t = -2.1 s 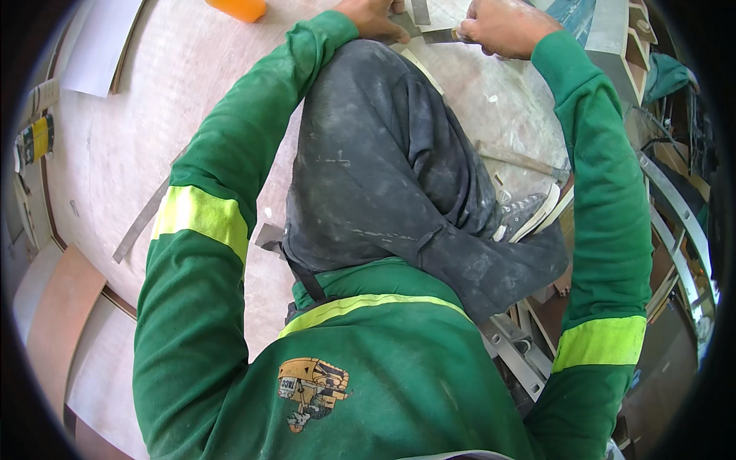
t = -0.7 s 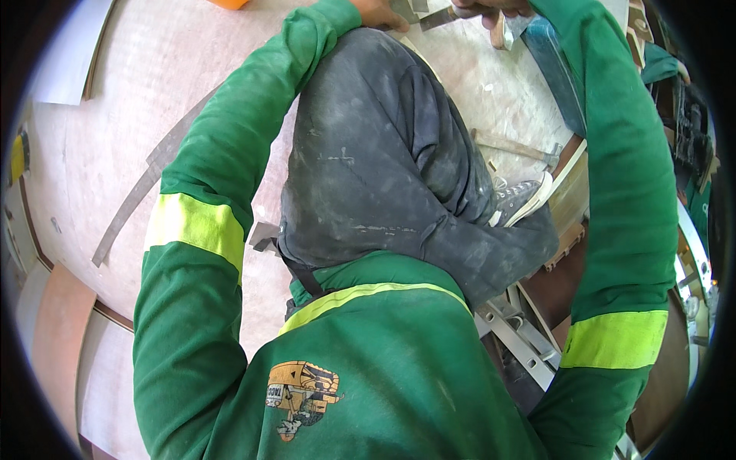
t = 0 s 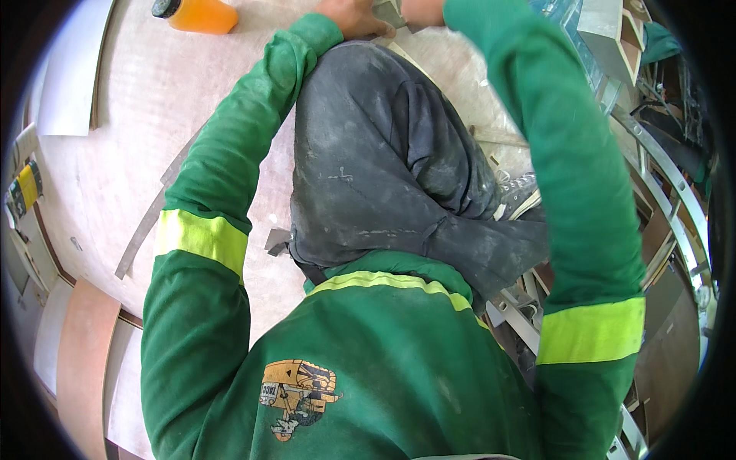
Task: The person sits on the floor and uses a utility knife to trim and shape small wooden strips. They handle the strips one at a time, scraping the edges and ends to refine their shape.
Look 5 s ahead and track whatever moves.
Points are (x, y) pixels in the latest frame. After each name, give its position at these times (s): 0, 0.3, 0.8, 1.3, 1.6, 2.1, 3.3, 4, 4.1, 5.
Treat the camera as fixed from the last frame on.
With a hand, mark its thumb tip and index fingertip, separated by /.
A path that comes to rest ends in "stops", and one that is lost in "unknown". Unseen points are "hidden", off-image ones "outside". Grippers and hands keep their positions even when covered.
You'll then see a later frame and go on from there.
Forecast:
wooden-handled knife: (429, 14) (426, 15) (420, 16) (434, 33) (436, 35) (437, 45) (423, 22) (458, 21) (460, 28) (438, 30)
long grey-brown wooden strip: (182, 163) (145, 246) (135, 252) (149, 228) (150, 225) (152, 229) (184, 167) (194, 160) (193, 157) (182, 180)
left hand: (384, 22)/outside (385, 34)/(394, 1) (381, 22)/outside (383, 28)/(373, 3) (385, 28)/(375, 4) (381, 28)/(373, 5) (391, 38)/(384, 13) (394, 37)/(382, 17) (395, 35)/(381, 16) (390, 32)/(372, 11)
right hand: (426, 2)/outside (396, 2)/outside (431, 11)/(436, 3) (446, 44)/(448, 31) (448, 46)/(451, 34) (450, 55)/(451, 42) (445, 15)/(453, 18) (466, 24)/(469, 17) (475, 32)/(475, 26) (450, 34)/(454, 25)

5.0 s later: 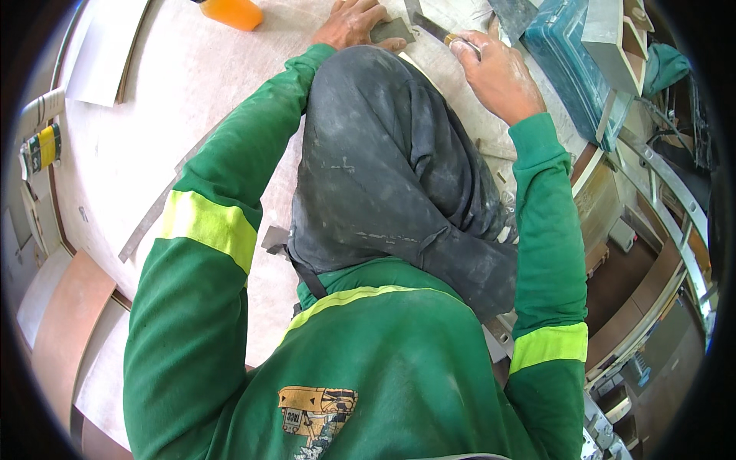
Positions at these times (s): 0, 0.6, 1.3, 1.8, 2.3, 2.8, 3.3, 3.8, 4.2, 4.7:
wooden-handled knife: (447, 39) (436, 31) (417, 13) (411, 17) (448, 19) (442, 28) (463, 37) (466, 26) (448, 30) (447, 32)
long grey-brown wooden strip: (189, 158) (198, 147) (206, 139) (213, 135) (210, 134) (227, 121) (233, 118) stops
small grey strip offcut: (413, 9) (413, 9) (413, 9) (413, 9) (413, 9) (413, 9) (412, 23) (421, 22) (421, 22) (443, 36)
left hand: (403, 39)/(388, 19) (401, 38)/(384, 22) (403, 37)/(388, 19) (399, 38)/(391, 17) (384, 45)/(376, 16) (386, 45)/(378, 17) stops
right hand: (458, 43)/(464, 36) (445, 35)/(451, 28) (435, 5)/(456, 11) (420, 11)/(429, 10) (460, 20)/(462, 13) (464, 38)/(456, 19) (487, 61)/(476, 39) (480, 47)/(475, 27) (467, 40)/(469, 27) (467, 45)/(459, 22)

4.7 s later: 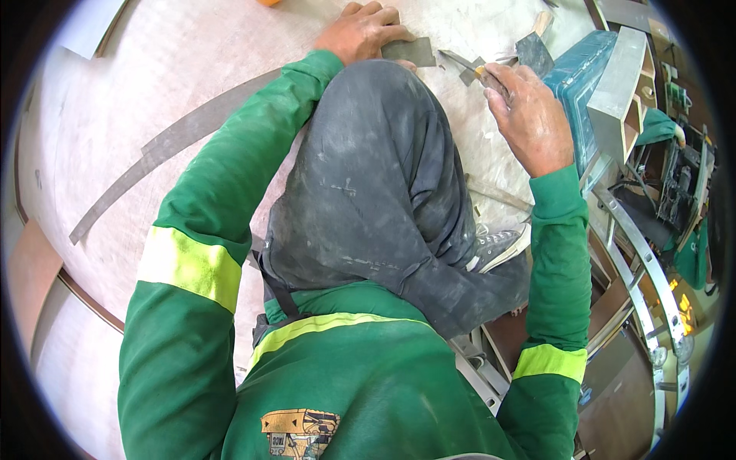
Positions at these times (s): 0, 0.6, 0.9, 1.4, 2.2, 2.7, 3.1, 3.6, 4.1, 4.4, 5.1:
wooden-handled knife: (480, 71) (464, 64) (473, 61) (470, 62) (467, 61) (470, 63) (469, 64) (478, 66) hidden hidden hidden
long grey-brown wooden strip: (221, 110) (218, 108) (220, 114) (217, 111) (207, 116) (202, 117) (200, 120) (194, 123) (188, 128) stops
right hand: (496, 90)/(494, 65) (480, 78)/(484, 65) (486, 68)/(489, 58) (486, 65)/(488, 55) (480, 63)/(491, 60) (482, 64)/(492, 58) (478, 61)/(490, 52) (484, 67)/(498, 59) (484, 62)/(494, 50) stops

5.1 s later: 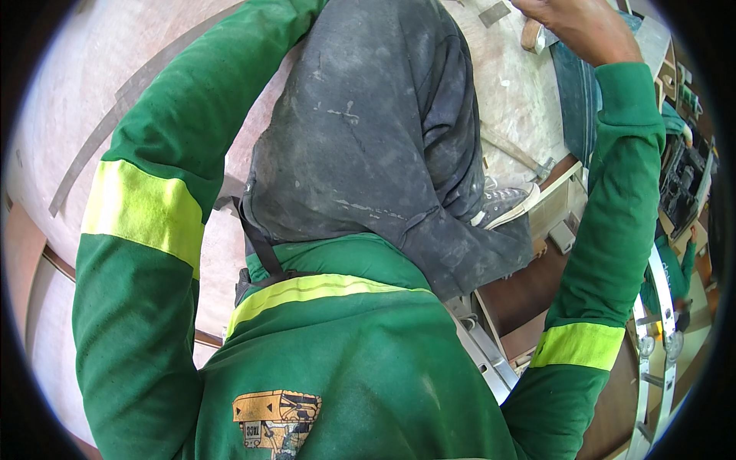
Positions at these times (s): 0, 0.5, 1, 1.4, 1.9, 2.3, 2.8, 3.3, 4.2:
long grey-brown wooden strip: (161, 63) (157, 65) (160, 60) (164, 56) (161, 59) (175, 47) (189, 39) (163, 46) (159, 56)

